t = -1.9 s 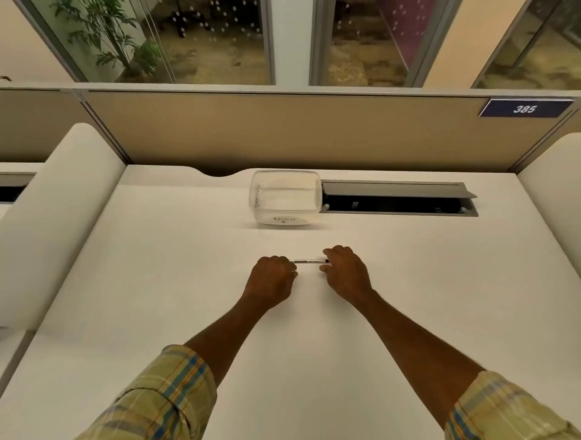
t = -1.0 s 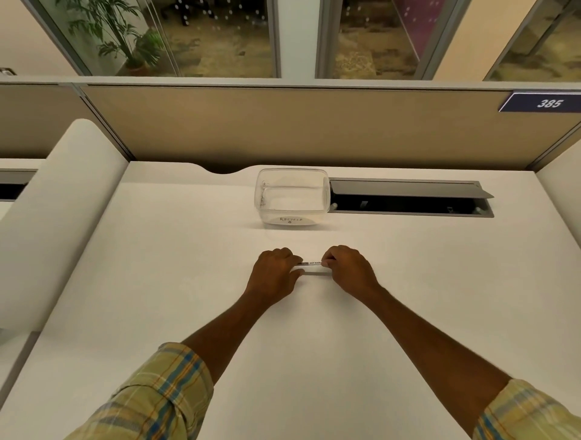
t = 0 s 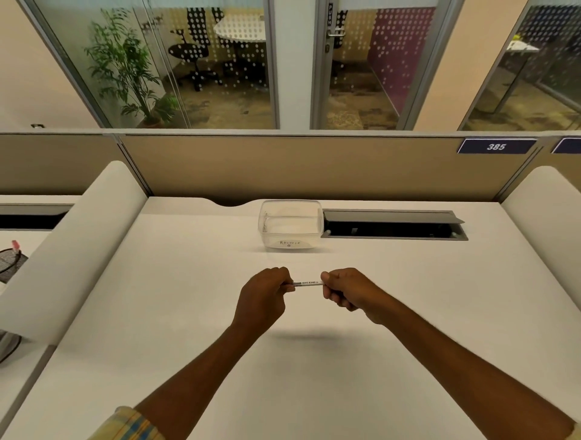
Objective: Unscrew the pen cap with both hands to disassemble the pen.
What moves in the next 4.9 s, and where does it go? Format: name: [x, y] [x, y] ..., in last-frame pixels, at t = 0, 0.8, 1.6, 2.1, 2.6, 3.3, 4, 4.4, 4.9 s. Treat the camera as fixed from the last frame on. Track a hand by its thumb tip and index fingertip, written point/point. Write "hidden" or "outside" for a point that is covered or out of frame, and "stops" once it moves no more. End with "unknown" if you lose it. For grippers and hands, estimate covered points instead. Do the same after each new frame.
left hand: [283, 285]/[285, 289] [289, 286]/[291, 288] [278, 281]/[287, 284] [275, 280]/[289, 284] [281, 277]/[290, 281] [279, 276]/[290, 278] stops
right hand: [322, 274]/[326, 295] [330, 286]/[327, 308] [326, 293]/[320, 312] [329, 296]/[333, 315] [339, 281]/[329, 286] [340, 277]/[331, 284] [331, 272]/[325, 281] [328, 269]/[326, 290] [329, 264]/[328, 290]

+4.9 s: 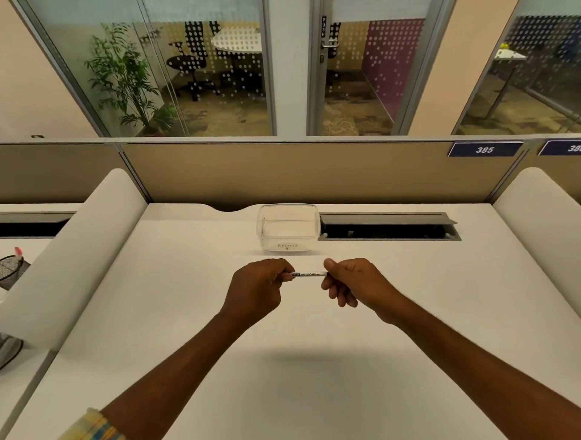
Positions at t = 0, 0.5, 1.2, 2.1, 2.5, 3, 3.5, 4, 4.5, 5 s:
silver-white pen barrel: [300, 274] [301, 277] [302, 279] [306, 284] [304, 287] [303, 281] [304, 284] [302, 285] stops
left hand: [283, 273]/[290, 274] [283, 276]/[291, 277] [283, 278]/[292, 279] [285, 284]/[296, 285] [285, 287]/[294, 287] [283, 280]/[291, 283] [283, 284]/[292, 285] [282, 285]/[291, 286] stops
right hand: [324, 262]/[324, 288] [323, 274]/[326, 280] [327, 261]/[324, 294] [331, 268]/[333, 299] [327, 279]/[330, 294] [330, 265]/[329, 297] [329, 274]/[332, 298] [328, 288]/[329, 288] [326, 278]/[328, 300] [324, 288]/[326, 292]

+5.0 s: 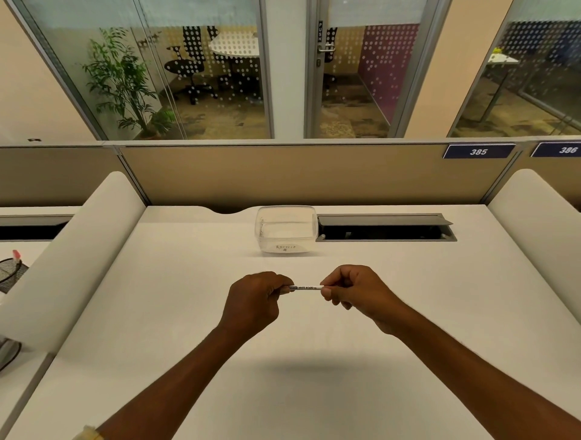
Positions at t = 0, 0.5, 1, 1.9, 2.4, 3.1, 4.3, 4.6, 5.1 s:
left hand: [277, 288]/[290, 285] [279, 289]/[292, 285] [279, 288]/[292, 285] [283, 290]/[294, 289] [280, 289]/[293, 287] [278, 292]/[292, 292] [284, 292]/[295, 297] [286, 294]/[295, 301] [283, 289]/[293, 292]
right hand: [322, 288]/[324, 292] [321, 278]/[328, 302] [323, 295]/[325, 294] [328, 297]/[331, 299] [324, 276]/[330, 311] [322, 295]/[325, 301] [322, 291]/[335, 309] [324, 290]/[332, 302] [323, 285]/[328, 307]

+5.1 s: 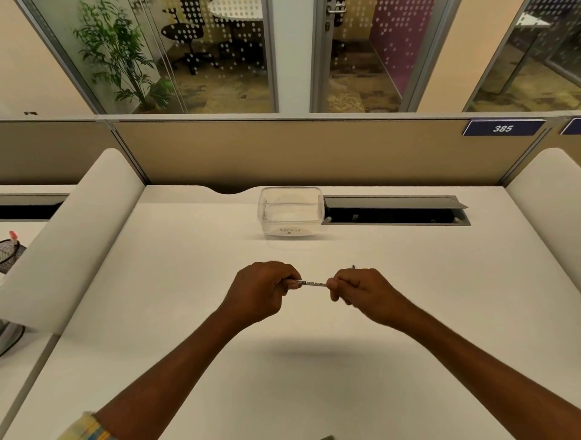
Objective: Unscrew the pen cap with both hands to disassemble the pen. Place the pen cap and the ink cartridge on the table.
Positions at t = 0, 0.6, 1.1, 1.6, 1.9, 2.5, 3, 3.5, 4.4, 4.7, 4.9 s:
silver-white pen barrel: [304, 282] [280, 281] [281, 271] [280, 262] [280, 258] [279, 266] [282, 282] [293, 273] [266, 272] [255, 282] [242, 289]
black pen cap: hidden [344, 276] [345, 260] [350, 242] [344, 248] stops
blue ink cartridge: hidden hidden hidden hidden hidden hidden hidden hidden [284, 287] [272, 290] [272, 290]
left hand: [288, 279]/[297, 282] [262, 279]/[276, 279] [270, 275]/[278, 276] [270, 272]/[279, 263] [273, 270]/[275, 262] [275, 269]/[273, 265] [281, 276]/[280, 275] [290, 269]/[288, 268] [265, 272]/[263, 271] [253, 283]/[251, 284] [240, 290]/[239, 289]
right hand: [330, 275]/[334, 297] [346, 271]/[356, 295] [351, 261]/[343, 261] [357, 243]/[354, 241] [352, 247]/[350, 245] [358, 257]/[358, 244] [373, 272]/[372, 261] [361, 274]/[359, 263] [326, 288]/[324, 279] [297, 298]/[298, 290] [279, 294]/[280, 290]

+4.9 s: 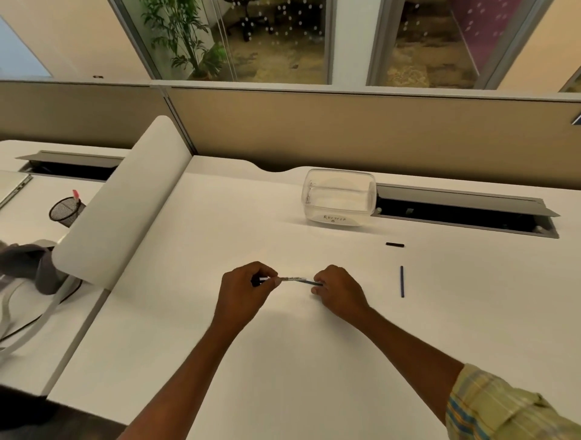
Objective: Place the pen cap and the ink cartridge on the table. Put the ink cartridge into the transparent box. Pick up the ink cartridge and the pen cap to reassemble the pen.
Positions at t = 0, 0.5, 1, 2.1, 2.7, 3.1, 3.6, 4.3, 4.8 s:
silver-white pen barrel: [280, 279] [259, 276] [270, 263] [285, 256] [300, 266] [310, 274] [314, 276] stops
blue ink cartridge: [402, 281] [402, 281] [402, 281] [402, 281] [402, 281] [402, 278] [395, 280] [368, 272] [365, 270]
blue ink cartridge: [310, 282] [299, 278] [318, 199] [332, 202] stops
left hand: [278, 279]/[276, 278] [248, 274]/[256, 273] [259, 266]/[269, 264] [274, 258]/[284, 255] [288, 272]/[297, 268] [298, 280]/[307, 276] [300, 284]/[310, 279] [299, 283]/[308, 279] [304, 281]/[313, 279]
right hand: [316, 287]/[317, 282] [316, 282]/[313, 280] [331, 204]/[333, 209] [346, 185]/[344, 190] [402, 278]/[406, 277] [406, 287]/[409, 293] [404, 289]/[406, 291] [380, 277]/[378, 271] [378, 275]/[376, 269]

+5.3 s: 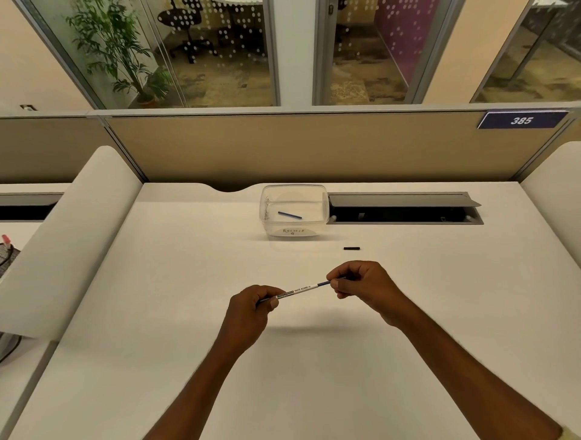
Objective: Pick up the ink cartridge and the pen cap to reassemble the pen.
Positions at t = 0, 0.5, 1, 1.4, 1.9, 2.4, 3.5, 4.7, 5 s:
silver-white pen barrel: [288, 294] [296, 290] [294, 284] [287, 285] [283, 284] [279, 293] [290, 300] [304, 294] [308, 295]
black pen cap: [352, 249] [352, 249] [352, 249] [352, 249] [343, 250] [320, 275] [325, 290] hidden hidden
left hand: [273, 302]/[283, 295] [283, 300]/[293, 294] [283, 295]/[291, 288] [277, 293]/[284, 287] [272, 293]/[279, 286] [267, 302]/[276, 295] [271, 308]/[282, 300] [277, 298]/[294, 292] [277, 297]/[294, 292]
right hand: [333, 285]/[330, 280] [330, 289]/[327, 279] [362, 261]/[360, 258] [362, 250]/[361, 246] [352, 253]/[351, 249] [332, 278]/[330, 271] [334, 293]/[330, 289] [339, 292]/[341, 304] [338, 280]/[346, 313]

